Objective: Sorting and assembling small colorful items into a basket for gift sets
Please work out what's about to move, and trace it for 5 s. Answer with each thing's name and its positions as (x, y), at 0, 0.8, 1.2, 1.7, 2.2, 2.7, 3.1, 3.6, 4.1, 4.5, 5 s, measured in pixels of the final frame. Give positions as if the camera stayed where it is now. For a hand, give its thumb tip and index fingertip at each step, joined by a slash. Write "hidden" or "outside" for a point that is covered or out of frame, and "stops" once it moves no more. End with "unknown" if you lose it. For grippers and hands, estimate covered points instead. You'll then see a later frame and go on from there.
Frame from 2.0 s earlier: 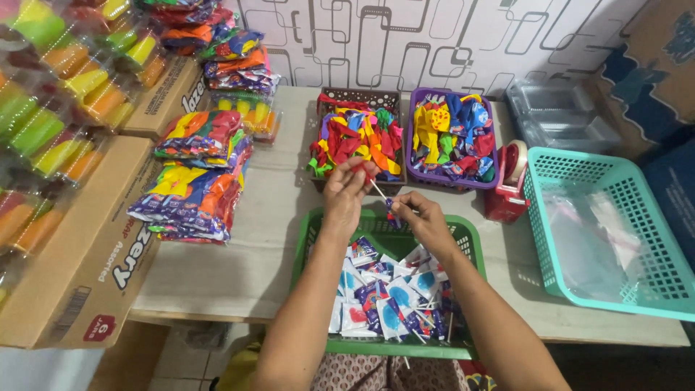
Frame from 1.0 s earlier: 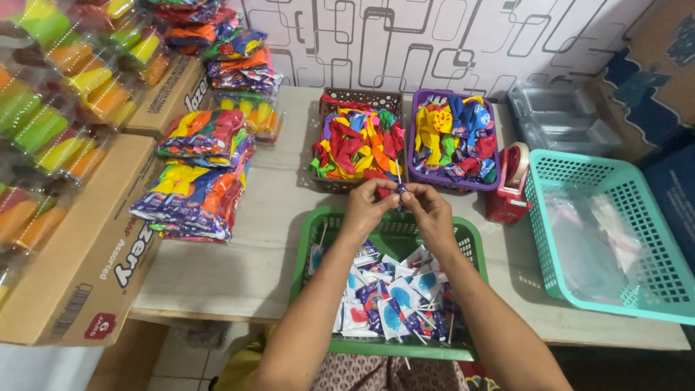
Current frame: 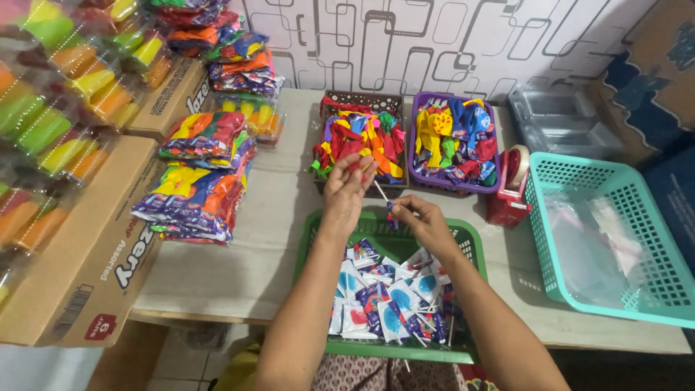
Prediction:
red balloon: (356, 166) (376, 173) (384, 178) (383, 178) (406, 165) (403, 171) (419, 168) (410, 174) (415, 171) (409, 163) (474, 111)
lollipop in purple wrapper: (391, 209) (392, 207) (392, 206) (392, 207) (404, 204) (403, 205) (408, 204) (397, 200) (397, 201) (406, 197) (464, 138)
left hand: (359, 171)/(356, 155) (392, 191)/(379, 158) (393, 197)/(384, 164) (396, 196)/(385, 161) (400, 197)/(399, 194) (395, 194)/(397, 197) (401, 201)/(402, 201) (395, 205)/(394, 197) (394, 200)/(394, 193) (400, 196)/(398, 190) (395, 154)/(404, 143)
right hand: (393, 209)/(391, 205) (394, 206)/(392, 200) (396, 205)/(400, 191) (397, 209)/(399, 193) (411, 198)/(412, 195) (409, 199)/(409, 194) (414, 193)/(416, 191) (401, 200)/(404, 197) (408, 200)/(412, 202) (411, 196)/(420, 188) (465, 138)/(472, 134)

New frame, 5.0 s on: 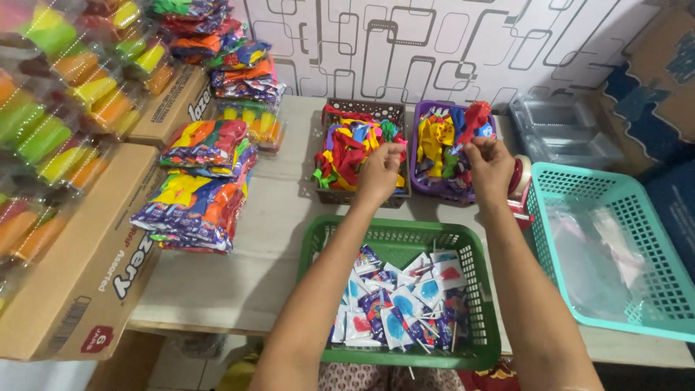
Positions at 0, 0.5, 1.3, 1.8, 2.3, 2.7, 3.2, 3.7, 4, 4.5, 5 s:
red balloon: (475, 119) (457, 113) stops
green plastic basket: (399, 292) (399, 292) (390, 285) (391, 286) (392, 283) (395, 289) (395, 289) (395, 289) (395, 289) (390, 272) (390, 272)
lollipop in flat purple wrapper: hidden hidden hidden hidden hidden (380, 197) (388, 197) (359, 251) (351, 243) hidden hidden
lollipop in purple wrapper: hidden hidden hidden hidden hidden hidden hidden hidden (385, 292) (372, 224) (384, 207)
left hand: (395, 162)/(404, 151) (385, 155)/(398, 140) (362, 215)/(367, 211) (364, 251)/(371, 234) (361, 252)/(371, 241) (366, 200)/(370, 181) (377, 202)/(380, 197) (354, 245)/(363, 220) (391, 291)/(404, 271) (369, 213)/(375, 205) (384, 207)/(378, 195)
right hand: (466, 146)/(473, 142) (455, 147)/(462, 130) (402, 229)/(400, 215) (384, 223)/(384, 220) (390, 222)/(389, 216) (396, 225)/(392, 220) (394, 204)/(398, 198) (403, 204)/(404, 196) (391, 230)/(389, 218) (394, 211)/(400, 206) (390, 212)/(401, 197)

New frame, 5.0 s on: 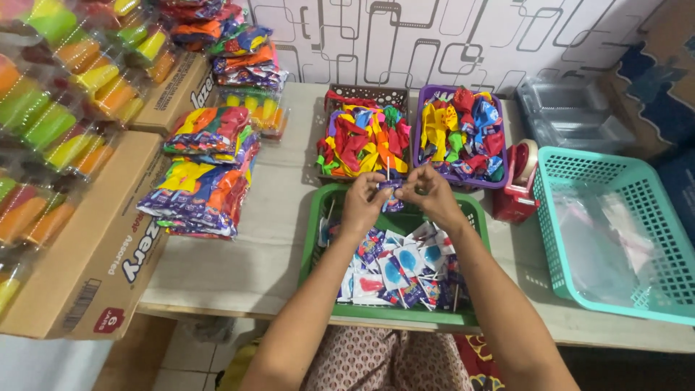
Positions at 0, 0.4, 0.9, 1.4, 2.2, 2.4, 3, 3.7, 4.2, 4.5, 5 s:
lollipop in purple wrapper: (390, 191) (390, 191) (392, 192) (399, 191) (402, 190) (401, 190) (422, 182) (422, 180) (399, 204) (401, 204) (401, 198)
light green balloon: hidden hidden hidden hidden (373, 120) (372, 120) (407, 186) (401, 191) (367, 158) (374, 162) (382, 168)
left hand: (391, 191)/(384, 179) (387, 188)/(386, 183) (387, 188)/(389, 184) (376, 177)/(376, 178) (361, 118)/(361, 115) (362, 116)/(359, 111) (399, 198)/(394, 168) (407, 197)/(409, 191) (381, 162)/(381, 155) (392, 171)/(389, 163) (399, 187)/(392, 178)
right hand: (397, 196)/(407, 181) (393, 197)/(396, 181) (393, 197)/(393, 191) (397, 189)/(398, 184) (401, 189)/(402, 185) (403, 189)/(402, 185) (424, 173)/(423, 172) (426, 169)/(426, 166) (397, 207)/(398, 204) (401, 203)/(401, 201) (400, 196)/(401, 192)

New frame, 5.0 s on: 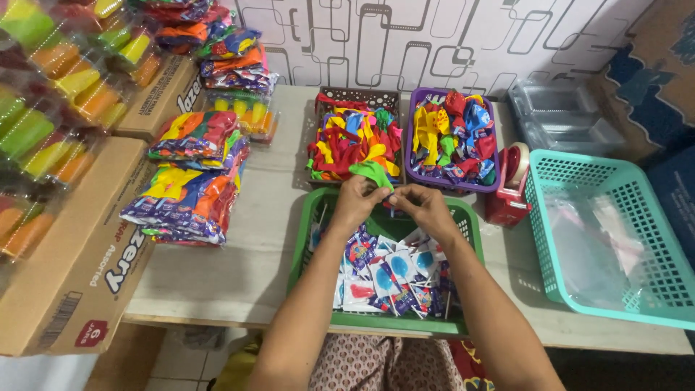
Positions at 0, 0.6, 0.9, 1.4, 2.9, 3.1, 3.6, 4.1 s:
lollipop in purple wrapper: (391, 203) (389, 204) (391, 205) (398, 198) (394, 192) (387, 191) (390, 186) (452, 150)
light green balloon: (371, 174) (370, 173) (369, 175) (396, 169) (407, 157) (410, 166) (405, 148) (472, 122)
left hand: (389, 192)/(383, 184) (389, 192)/(381, 184) (390, 194)/(377, 183) (391, 194)/(391, 187) (399, 191)/(390, 183) (394, 194)/(389, 185) (390, 180)/(384, 174) (365, 170)/(363, 163)
right hand: (390, 201)/(391, 198) (388, 204)/(392, 197) (386, 208)/(389, 192) (403, 193)/(404, 189) (405, 184)/(405, 179) (401, 189)/(399, 187) (399, 188)/(402, 187) (456, 150)/(463, 145)

